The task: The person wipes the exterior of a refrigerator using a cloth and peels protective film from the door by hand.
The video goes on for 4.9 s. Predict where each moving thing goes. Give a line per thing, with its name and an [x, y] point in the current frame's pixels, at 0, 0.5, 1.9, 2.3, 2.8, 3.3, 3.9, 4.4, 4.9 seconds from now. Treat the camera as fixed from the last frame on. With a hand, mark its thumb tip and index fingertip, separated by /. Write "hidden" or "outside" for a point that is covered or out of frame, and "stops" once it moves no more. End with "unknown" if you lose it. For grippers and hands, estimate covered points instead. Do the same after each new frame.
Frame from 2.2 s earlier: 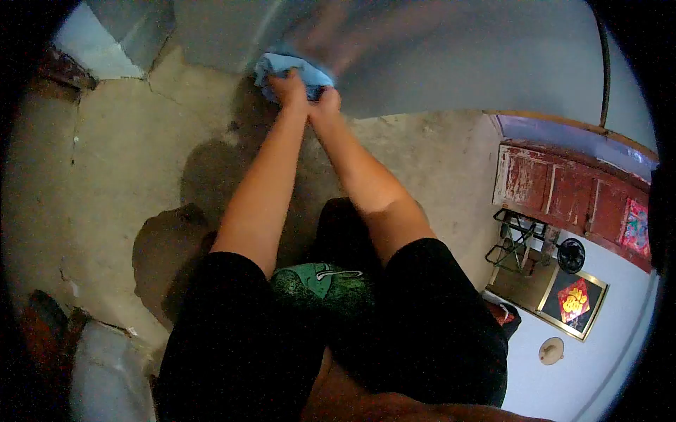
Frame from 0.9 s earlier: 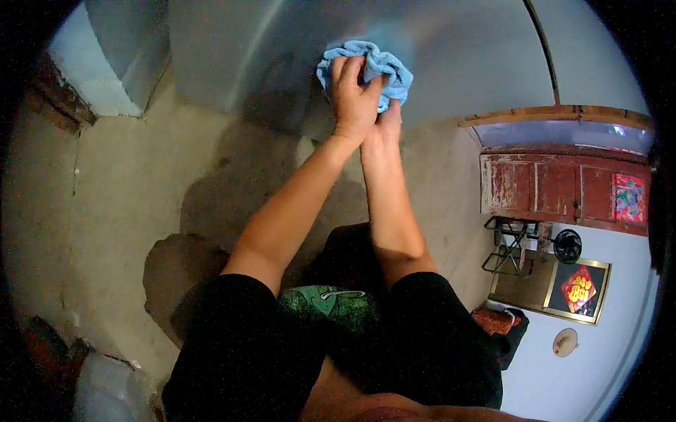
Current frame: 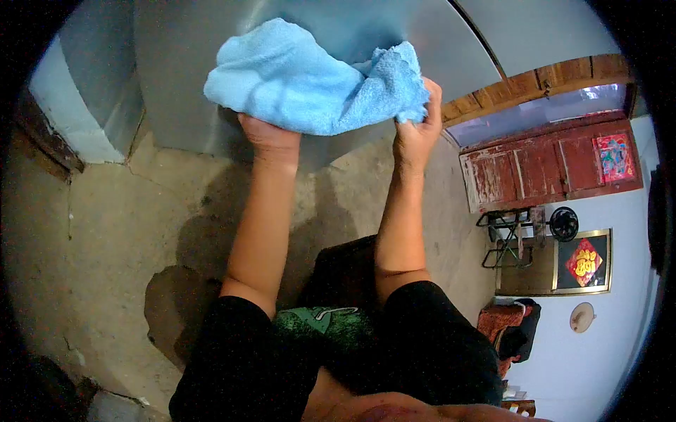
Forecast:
light blue cloth: [312, 84] [248, 72] [354, 40] [349, 47] [297, 56] [286, 37] [275, 18] [234, 57] [228, 56]
left hand: [243, 86]/[265, 62] [214, 94]/[251, 56] [322, 87]/[305, 67] [319, 95]/[311, 72] [279, 93]/[256, 81] [255, 75]/[224, 62] [252, 59]/[230, 40] [235, 83]/[203, 79] [239, 84]/[213, 76]
right hand: [391, 101]/[411, 76] [299, 143]/[302, 118] [343, 42]/[383, 7] [341, 56]/[352, 26] [275, 64]/[269, 42] [299, 13]/outside outside [204, 68]/[201, 46] [199, 65]/[198, 49]

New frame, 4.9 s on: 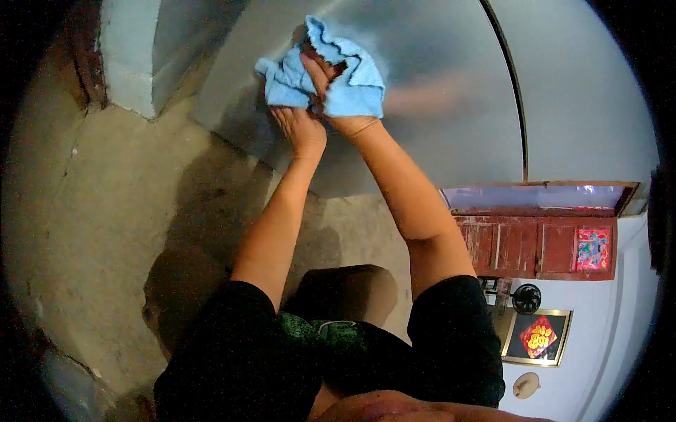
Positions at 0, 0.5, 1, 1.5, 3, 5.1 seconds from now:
light blue cloth: [325, 76] [333, 21] [293, 14] [246, 59] [413, 90] [260, 72]
left hand: [316, 104]/[297, 84] [303, 62]/[286, 35] [290, 47]/[266, 29] [237, 91]/[245, 76] [408, 117]/[412, 98] [246, 90]/[245, 71]
right hand: [305, 74]/[308, 56] outside [288, 16]/outside [203, 63]/[197, 47] [437, 100]/[452, 77] [238, 78]/[233, 62]

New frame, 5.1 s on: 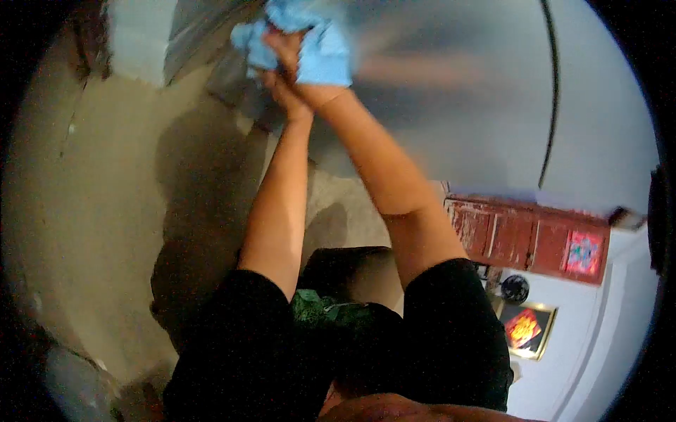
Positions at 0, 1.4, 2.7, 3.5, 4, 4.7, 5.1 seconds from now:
light blue cloth: [298, 44] [447, 126] [448, 140] [480, 158] [452, 148] [438, 165] [451, 137]
left hand: [275, 62]/[277, 41] [426, 120]/[456, 113] [451, 139]/[465, 137] [484, 163]/[496, 167] [458, 157]/[469, 160] [444, 166]/[456, 169] [451, 137]/[471, 137]
right hand: [277, 49]/[272, 31] [446, 145]/[461, 143] [441, 155]/[442, 149] [463, 170]/[458, 161] [438, 160]/[434, 149] [423, 160]/[419, 156] [442, 153]/[439, 148]

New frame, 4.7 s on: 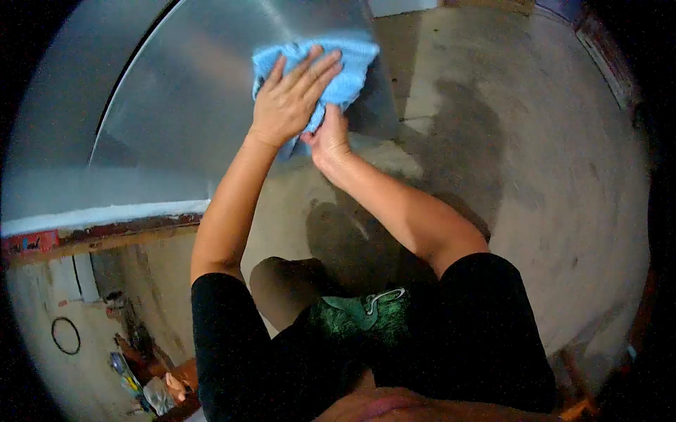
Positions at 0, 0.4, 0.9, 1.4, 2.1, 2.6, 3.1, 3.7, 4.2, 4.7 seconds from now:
light blue cloth: [315, 84] [256, 85] [214, 90] [187, 115] [213, 119] [196, 111] [231, 116] [237, 135] stops
clear protective film: [114, 159] [114, 159] [114, 159] [114, 159] [114, 159] [114, 159] [114, 159] [129, 148] [130, 144] [133, 143]
left hand: [295, 94]/[314, 68] [252, 89]/[247, 65] [195, 86]/[175, 62] [160, 106]/[137, 94] [212, 128]/[182, 115] [180, 131]/[151, 122] [147, 137]/[119, 153] [130, 150]/[123, 150] stops
right hand: [307, 100]/[299, 104] [283, 90]/[288, 84] [246, 99]/[248, 95] [225, 119]/[228, 116] [242, 114]/[242, 102] [249, 98]/[247, 82] [247, 94]/[242, 79] [228, 99]/[225, 88] [232, 98]/[228, 88] [231, 104]/[226, 94]

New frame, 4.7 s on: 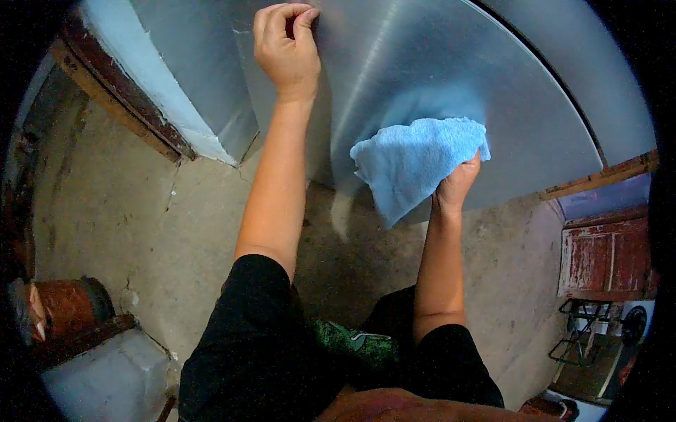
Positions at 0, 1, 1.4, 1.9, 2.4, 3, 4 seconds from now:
light blue cloth: [416, 160] [415, 160] [415, 160] [416, 162] [415, 162] [415, 163] [309, 99]
clear protective film: [313, 15] [315, 10] [283, 29] [247, 33] [250, 38] [256, 32] hidden
left hand: [305, 11]/[301, 10] [308, 8]/[307, 9] [276, 31]/[276, 25] [249, 40]/[240, 31] [237, 38]/[238, 39] [243, 35]/[242, 32] [238, 32]/[232, 33]
right hand: [447, 139]/[451, 127] [444, 137]/[448, 126] [443, 138]/[449, 127] [451, 137]/[451, 125] [451, 137]/[451, 125] [454, 138]/[452, 125] [329, 76]/[327, 52]

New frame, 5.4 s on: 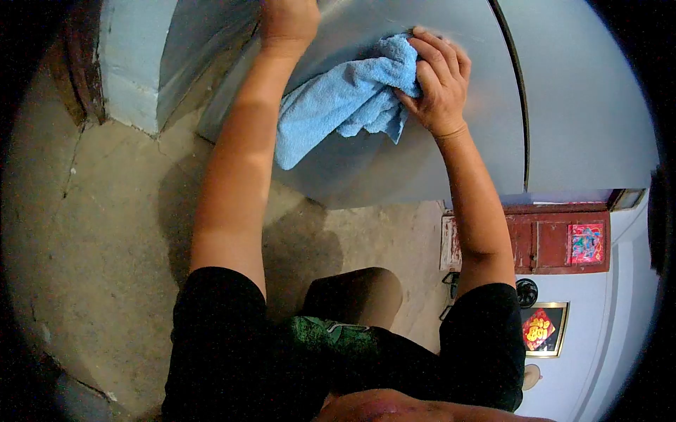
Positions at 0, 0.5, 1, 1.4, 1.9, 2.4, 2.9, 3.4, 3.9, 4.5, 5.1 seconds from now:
clear protective film: hidden hidden hidden hidden hidden outside outside [349, 14] [347, 12] hidden hidden
left hand: outside outside outside outside outside outside outside [335, 14]/[335, 11] outside [350, 1]/outside outside

